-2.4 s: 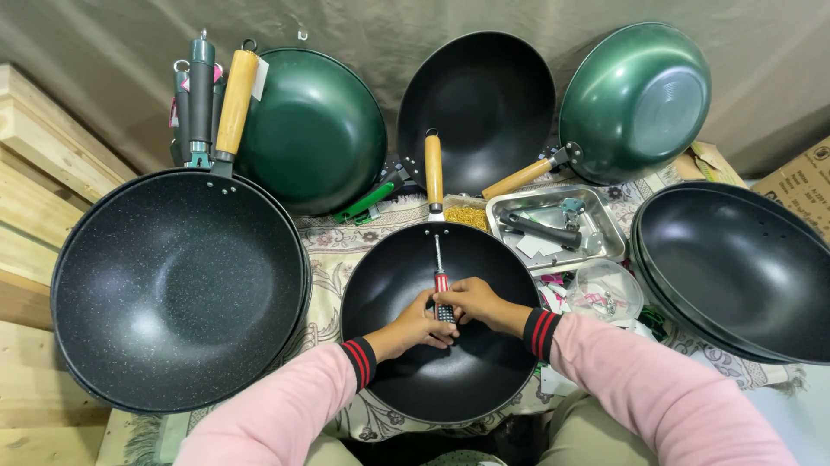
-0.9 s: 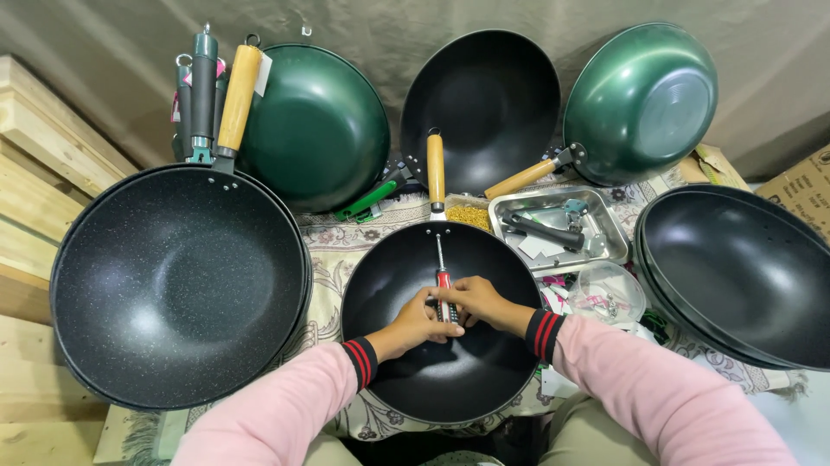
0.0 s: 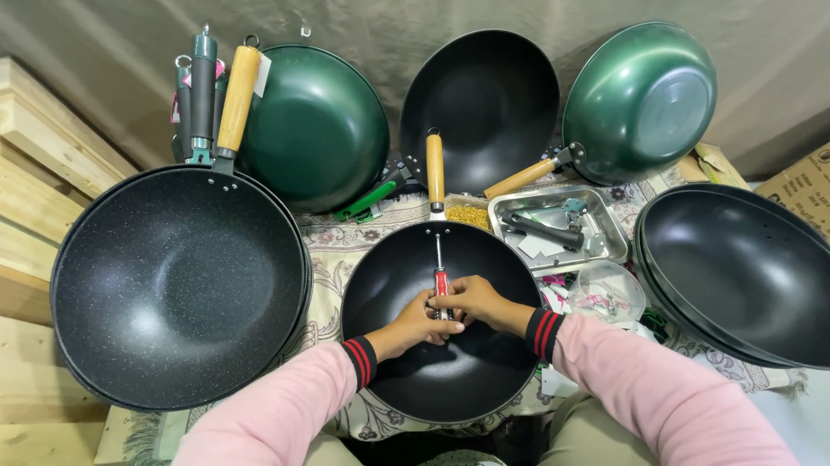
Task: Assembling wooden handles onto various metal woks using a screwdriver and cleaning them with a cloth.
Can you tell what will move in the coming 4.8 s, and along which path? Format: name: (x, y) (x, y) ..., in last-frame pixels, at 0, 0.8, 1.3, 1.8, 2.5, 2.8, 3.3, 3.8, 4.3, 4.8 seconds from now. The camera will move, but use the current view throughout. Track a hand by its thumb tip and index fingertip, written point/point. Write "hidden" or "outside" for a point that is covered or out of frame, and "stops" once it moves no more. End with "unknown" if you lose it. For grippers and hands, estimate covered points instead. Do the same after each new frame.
right hand: (433, 302)/(447, 307) (436, 297)/(448, 303) (437, 293)/(448, 302) (439, 292)/(445, 301) (433, 299)/(443, 304) (437, 290)/(446, 302) (438, 291)/(446, 300) (437, 294)/(444, 300) (440, 291)/(445, 300) (440, 285)/(445, 297)

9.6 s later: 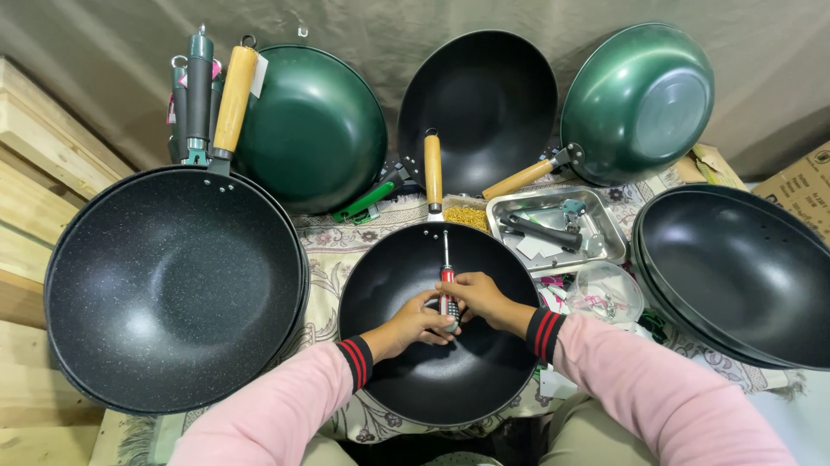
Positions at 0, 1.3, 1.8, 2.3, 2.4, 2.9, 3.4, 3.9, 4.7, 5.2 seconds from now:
red-handled screwdriver: (447, 277) (448, 277) (446, 278) (445, 277) (443, 278) (442, 277) (444, 274) (506, 208) (520, 236) (524, 240)
black wok with wooden handle: (438, 325) (438, 325) (438, 325) (438, 325) (438, 325) (438, 325) (438, 325) (441, 324) (414, 327) (408, 325)
left hand: (453, 318)/(446, 293) (456, 319)/(446, 288) (455, 315)/(442, 286) (453, 311)/(441, 285) (451, 309)/(444, 284) (453, 317)/(440, 285) (464, 329)/(440, 270) (500, 266)/(492, 211) (521, 329)/(517, 297) (502, 270)/(483, 243)
right hand: (438, 286)/(446, 297) (437, 283)/(446, 295) (436, 284)/(446, 295) (438, 283)/(446, 293) (437, 284)/(446, 293) (439, 286)/(444, 290) (435, 291)/(442, 281) (497, 219)/(508, 204) (525, 244)/(532, 237) (544, 223)/(540, 212)

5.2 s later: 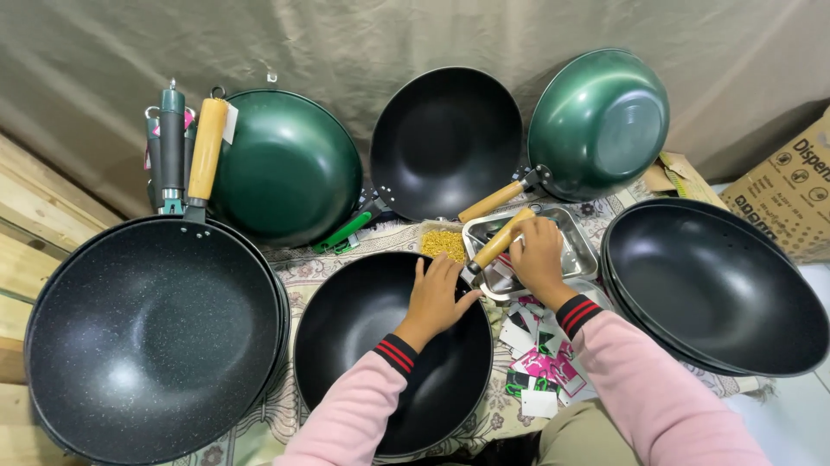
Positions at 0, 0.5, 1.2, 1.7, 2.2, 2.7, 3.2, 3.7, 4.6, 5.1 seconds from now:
small gold safety pin: hidden hidden hidden hidden (450, 222) (480, 246) (485, 285) (501, 299) hidden hidden
left hand: (481, 293)/(461, 266) (485, 307)/(464, 281) (443, 245)/(440, 243) (447, 248)/(439, 246) (455, 236)/(454, 237) (437, 262)/(436, 262) (492, 297)/(492, 294) (505, 303)/(500, 302) (517, 322)/(521, 318) (512, 318)/(513, 318)
right hand: (518, 243)/(513, 233) (483, 253)/(494, 261) (454, 237)/(454, 239) (455, 237)/(456, 240) (453, 220)/(453, 217) (486, 244)/(485, 244) (494, 287)/(478, 278) (513, 302)/(509, 296) (538, 268)/(537, 266) (538, 270)/(537, 268)

